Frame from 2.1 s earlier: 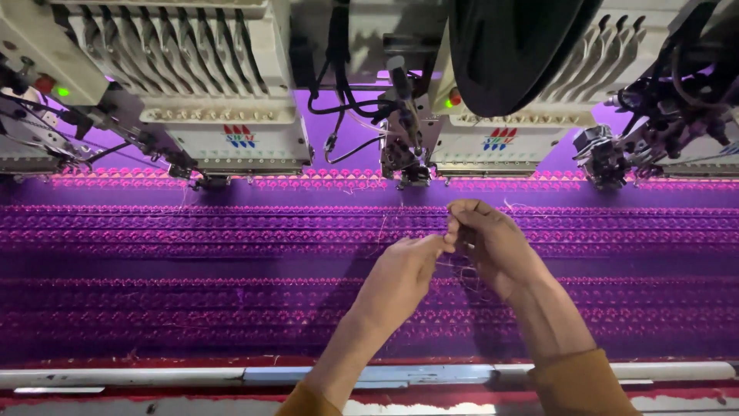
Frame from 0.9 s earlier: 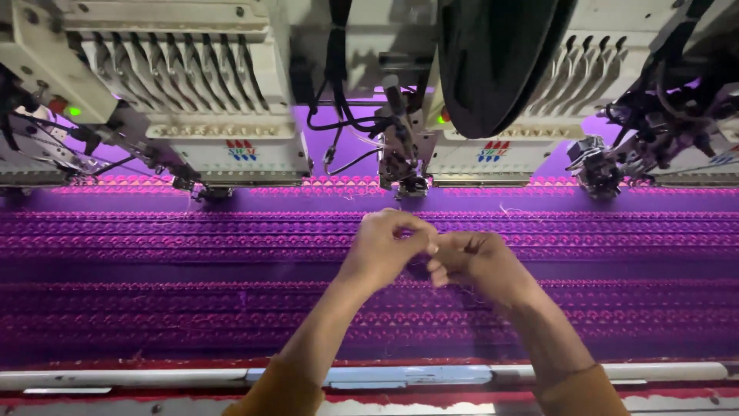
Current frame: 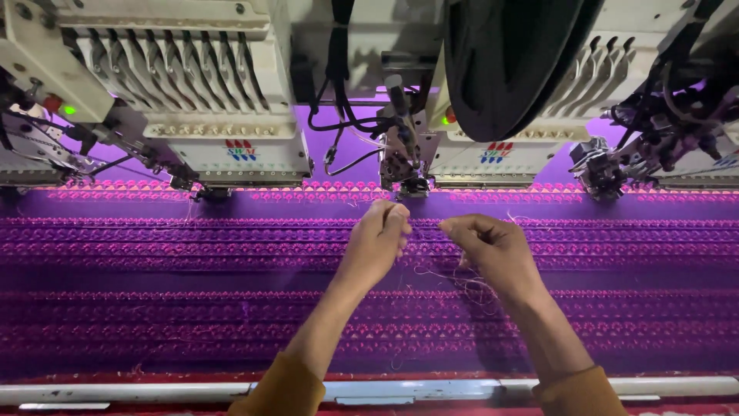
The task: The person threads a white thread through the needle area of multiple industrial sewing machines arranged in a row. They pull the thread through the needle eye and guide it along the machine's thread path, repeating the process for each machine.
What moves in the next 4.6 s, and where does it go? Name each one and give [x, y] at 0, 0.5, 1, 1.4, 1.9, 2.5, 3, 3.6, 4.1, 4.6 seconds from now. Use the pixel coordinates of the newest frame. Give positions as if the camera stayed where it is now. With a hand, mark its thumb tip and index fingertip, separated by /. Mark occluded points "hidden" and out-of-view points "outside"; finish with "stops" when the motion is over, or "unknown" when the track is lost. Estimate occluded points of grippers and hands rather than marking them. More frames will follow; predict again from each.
thin pale embroidery thread: [427, 222] [436, 224] [426, 232] [435, 200] stops
left hand: [399, 213]/[410, 224] [431, 218]/[431, 235] [411, 218]/[412, 228] [421, 202]/[425, 192] [426, 204]/[430, 184] stops
right hand: [444, 230]/[439, 224] [442, 231]/[435, 227] [434, 238]/[432, 243] [448, 202]/[445, 215] [443, 208]/[440, 211] stops

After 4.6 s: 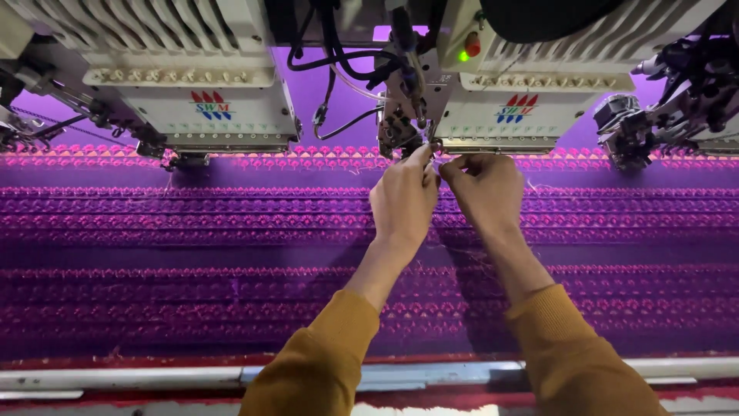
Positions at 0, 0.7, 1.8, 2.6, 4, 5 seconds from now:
thin pale embroidery thread: [438, 165] [443, 188] [435, 188] [437, 183] [432, 181] [436, 162]
left hand: [428, 173]/[431, 151] [433, 164]/[435, 163] [429, 190]/[428, 193] [434, 184]/[431, 190] [421, 171]/[421, 191] [421, 173]/[428, 150]
right hand: [450, 174]/[447, 179] [438, 222]/[432, 231] [445, 188]/[440, 191] [448, 188]/[442, 187] [442, 190]/[442, 195] [446, 172]/[444, 179]

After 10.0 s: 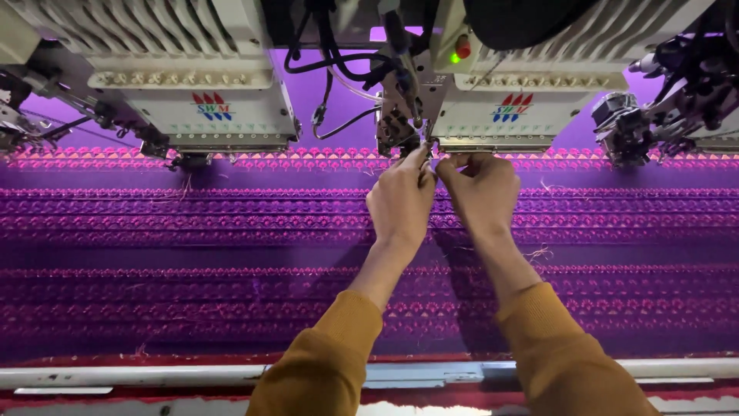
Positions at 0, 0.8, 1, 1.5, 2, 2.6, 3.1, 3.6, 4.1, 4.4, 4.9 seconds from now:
right hand: [442, 170]/[444, 172] [445, 172]/[446, 174] [443, 173]/[445, 174] [442, 171]/[444, 173] [436, 165]/[440, 168] [434, 163]/[439, 165] [435, 161]/[441, 164] [442, 159]/[443, 163] [447, 157]/[447, 167] stops

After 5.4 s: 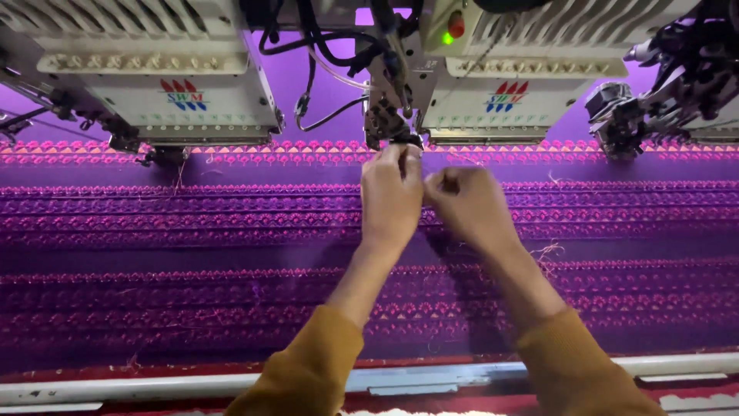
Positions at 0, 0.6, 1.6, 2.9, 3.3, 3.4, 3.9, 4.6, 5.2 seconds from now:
thin pale embroidery thread: [424, 178] [437, 199] [427, 175] [422, 175] [426, 163] stops
left hand: [413, 153]/[416, 155] [427, 222]/[436, 229] [421, 169]/[420, 180] [414, 156]/[412, 163] [411, 163]/[420, 149] stops
right hand: [422, 190]/[428, 201] [414, 235]/[423, 215] [438, 179]/[435, 184] [430, 180]/[434, 185] [440, 163]/[440, 177] [439, 164]/[439, 180] [436, 165]/[435, 177] stops

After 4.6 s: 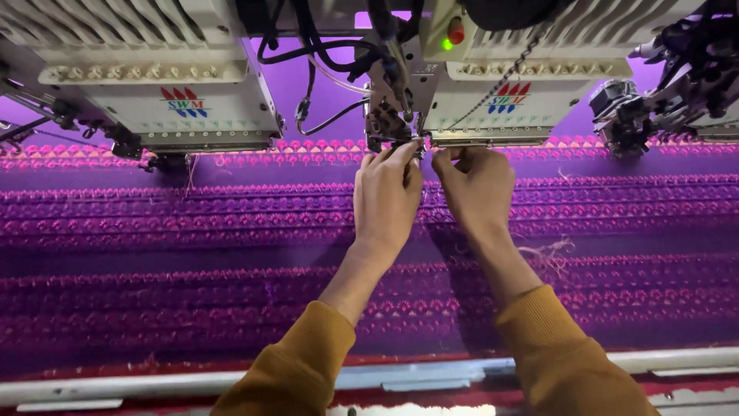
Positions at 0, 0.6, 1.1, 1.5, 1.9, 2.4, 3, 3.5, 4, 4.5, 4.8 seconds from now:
thin pale embroidery thread: [430, 155] [428, 156] [429, 155] [428, 156] [440, 196] [428, 193] [430, 178] [427, 177] [428, 173] [426, 168] [425, 165]
left hand: [415, 163]/[420, 142] [413, 166]/[420, 143] [420, 166]/[423, 140] [418, 169]/[420, 154] [449, 169]/[454, 163] [431, 201]/[432, 195] [425, 171]/[419, 187] [421, 166]/[422, 176] [410, 155]/[412, 157] [410, 165]/[413, 164] [412, 162]/[418, 150]
right hand: [445, 162]/[443, 173] [442, 162]/[437, 172] [442, 161]/[439, 171] [442, 161]/[439, 169] [405, 252]/[410, 258] [400, 226]/[411, 154] [434, 181]/[426, 182] [442, 183]/[433, 181] [442, 173]/[440, 185] [437, 167]/[436, 172] [432, 165]/[431, 168]

